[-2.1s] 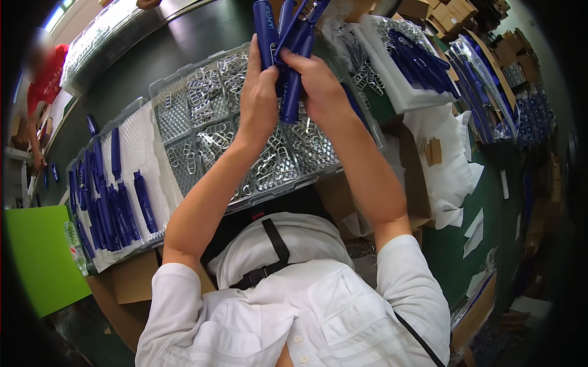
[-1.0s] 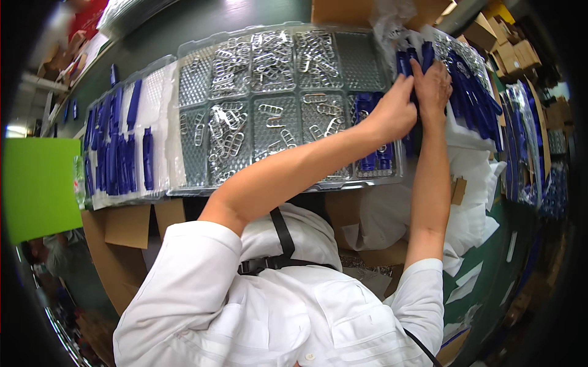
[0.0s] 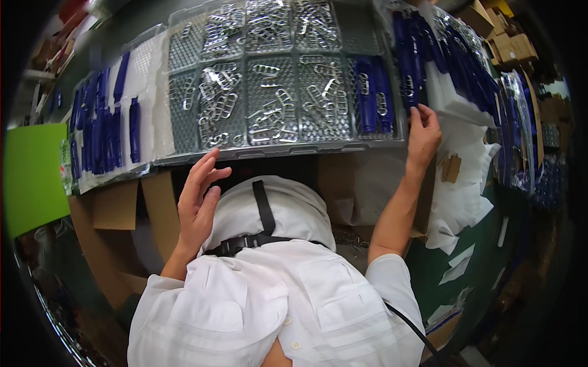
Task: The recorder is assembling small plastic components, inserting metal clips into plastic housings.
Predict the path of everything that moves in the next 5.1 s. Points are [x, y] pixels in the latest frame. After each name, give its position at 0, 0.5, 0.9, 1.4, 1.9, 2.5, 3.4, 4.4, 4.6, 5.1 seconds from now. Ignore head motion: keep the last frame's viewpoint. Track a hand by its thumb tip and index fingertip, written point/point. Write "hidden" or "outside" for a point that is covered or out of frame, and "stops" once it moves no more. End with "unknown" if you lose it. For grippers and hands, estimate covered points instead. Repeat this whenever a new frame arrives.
blue plastic housing: hidden hidden hidden hidden hidden [146, 228] [239, 132] [228, 128] [228, 128] [215, 129]
silver metal clip: hidden hidden hidden hidden hidden [328, 95] [249, 129] [195, 133] [194, 137] [200, 138]
open cardboard box: [124, 229] [124, 229] [143, 250] [130, 231] stops
left hand: [215, 190]/[214, 157] [143, 249]/[137, 246] [151, 288]/[148, 293] [168, 204]/[164, 198] [172, 200]/[167, 192] [156, 248]/[141, 237] [227, 132]/[261, 123] [232, 158]/[246, 132] [233, 155]/[246, 134] [230, 154]/[242, 137]
right hand: [417, 108]/[421, 106] [441, 103]/[446, 99] [366, 87]/[374, 77] [335, 93]/[332, 83] [338, 93]/[341, 79] [358, 92]/[360, 87] [288, 130]/[285, 114] [242, 133]/[235, 120] [243, 127]/[238, 118] [240, 123]/[239, 119]

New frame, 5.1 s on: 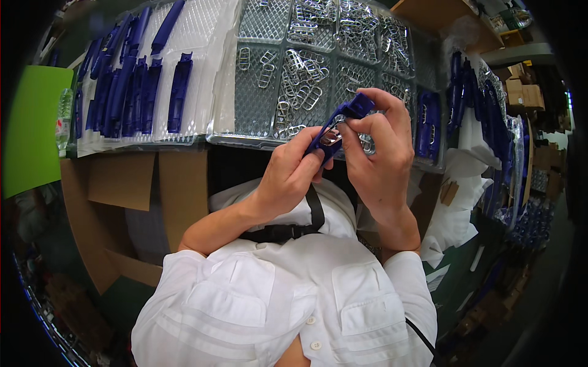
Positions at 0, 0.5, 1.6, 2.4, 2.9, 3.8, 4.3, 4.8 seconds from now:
blue plastic housing: [338, 128] [344, 141] [355, 146] outside hidden hidden hidden hidden
silver metal clip: [332, 136] [339, 142] [365, 142] outside hidden hidden hidden hidden
silver metal clip: hidden hidden hidden hidden hidden [398, 91] [382, 132] [337, 157]
open cardboard box: [138, 216] [138, 216] [138, 216] [138, 216] [138, 216] [125, 235] [136, 218] [136, 218]
left hand: [318, 152]/[333, 138] [330, 148]/[334, 153] [330, 176]/[331, 136] outside [120, 201]/[122, 192] [123, 161]/[120, 154] [129, 206]/[126, 207] [212, 171]/[247, 153]
right hand: [349, 127]/[358, 125] [345, 134]/[350, 121] [369, 136]/[364, 120] [394, 108]/[395, 94] [355, 41]/[356, 31] [425, 105]/[424, 94] [394, 124]/[392, 114] [351, 152]/[356, 137]

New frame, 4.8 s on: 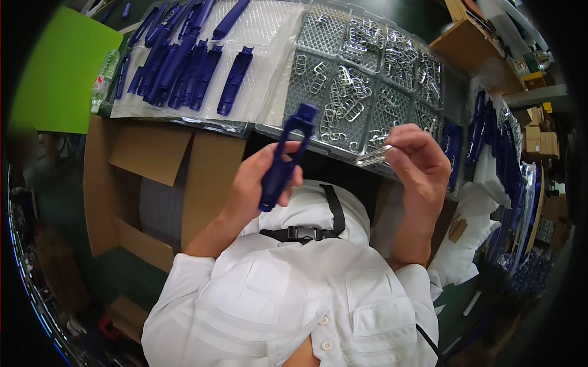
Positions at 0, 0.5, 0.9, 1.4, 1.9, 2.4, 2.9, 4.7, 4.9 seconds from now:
blue plastic housing: [287, 158] [348, 170] [349, 164] [350, 154] [355, 183] [355, 168] outside outside outside
silver metal clip: [373, 156] [354, 168] [347, 167] [348, 155] [365, 173] [371, 156] hidden hidden hidden
silver metal clip: hidden hidden hidden hidden hidden hidden hidden [418, 127] [417, 139]
left hand: [256, 153]/[288, 146] [332, 187]/[353, 171] [336, 179]/[349, 170] [345, 158]/[343, 170] [334, 189]/[346, 154] [341, 172]/[347, 136] outside [147, 121]/[143, 117] [138, 179]/[134, 177]
right hand: [384, 153]/[390, 141] [368, 160]/[375, 156] [367, 151]/[380, 136] [356, 148]/[366, 134] [377, 167]/[392, 158] [383, 148]/[398, 131] [409, 145]/[412, 136] [428, 123]/[425, 117] [428, 137]/[426, 133]

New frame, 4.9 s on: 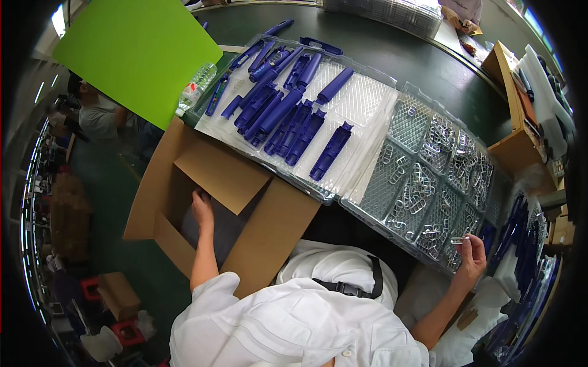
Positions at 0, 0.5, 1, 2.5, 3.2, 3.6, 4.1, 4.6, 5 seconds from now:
blue plastic housing: hidden [220, 220] [395, 256] [406, 250] [412, 266] [414, 251] [398, 67] hidden hidden
silver metal clip: [458, 239] [439, 245] [437, 255] [405, 251] [418, 268] [420, 252] [399, 63] hidden hidden
left hand: [202, 190]/[199, 186] [218, 216]/[225, 201] [399, 257]/[410, 247] [400, 254]/[402, 256] [389, 275]/[407, 250] [397, 256]/[411, 232] [382, 37]/[376, 22] [177, 217]/[180, 210] [201, 151]/[218, 144]
right hand: [467, 240]/[467, 236] [447, 243]/[450, 239] [445, 254]/[451, 250] [411, 247]/[421, 238] [426, 266]/[436, 260] [432, 250]/[442, 238] [449, 258]/[453, 249] [454, 146]/[455, 141] [454, 145]/[455, 138]

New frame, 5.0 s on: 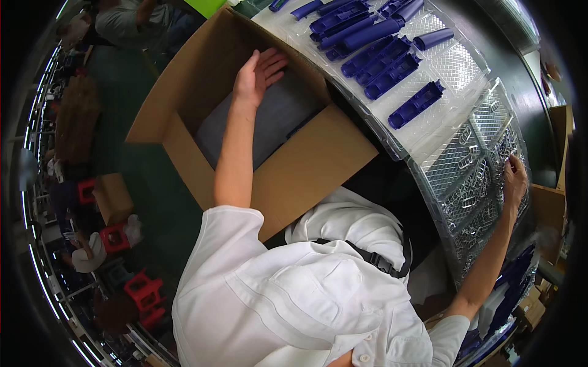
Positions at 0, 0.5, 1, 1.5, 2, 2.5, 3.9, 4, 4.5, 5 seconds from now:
blue plastic housing: hidden hidden [190, 122] [422, 219] [422, 230] [427, 223] [505, 60] [489, 44] [480, 34] [480, 34]
silver metal clip: hidden hidden [466, 228] [443, 245] [431, 237] [430, 232] [520, 70] [505, 51] [489, 38] hidden
left hand: [251, 49]/[273, 47] [271, 84]/[267, 73] [198, 120]/[206, 108] [433, 245]/[450, 238] [429, 250]/[443, 245] [442, 247]/[445, 243] [522, 91]/[522, 70] [519, 59]/[518, 43] [205, 116]/[204, 109] [260, 48]/[259, 41]
right hand: [511, 162]/[513, 156] [506, 239]/[509, 230] [483, 241]/[488, 231] [468, 264]/[479, 263] [461, 251]/[468, 251] [456, 240]/[469, 234] [473, 261]/[482, 259] [473, 262]/[481, 259] [512, 216]/[518, 208] [517, 189]/[520, 183]

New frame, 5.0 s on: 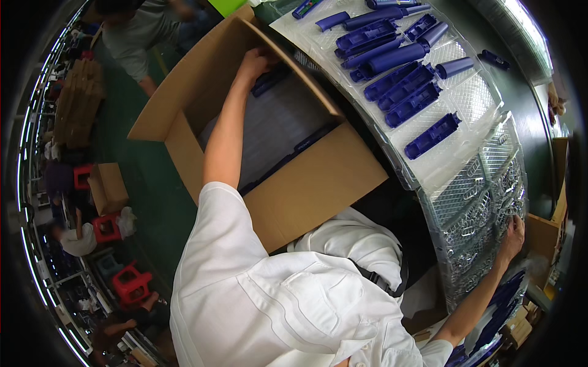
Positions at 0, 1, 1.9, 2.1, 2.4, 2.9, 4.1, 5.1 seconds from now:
blue plastic housing: hidden [207, 118] [455, 284] [457, 279] [456, 278] [458, 278] [457, 286] [460, 282]
silver metal clip: hidden [484, 262] [464, 312] [462, 304] [461, 291] [458, 282] [462, 291] [459, 287]
open cardboard box: [257, 128] [283, 151] stops
left hand: [273, 54]/[273, 46] [203, 115]/[213, 105] [452, 283]/[457, 278] [443, 286]/[455, 276] [443, 283]/[453, 276] [444, 280]/[449, 276] [440, 282]/[467, 272] [448, 285]/[460, 271]
right hand: [512, 218]/[515, 212] [488, 265]/[489, 259] [465, 314]/[473, 315] [465, 305]/[473, 308] [467, 295]/[473, 298] [464, 285]/[470, 289] [463, 288]/[474, 296] [462, 289]/[470, 279]

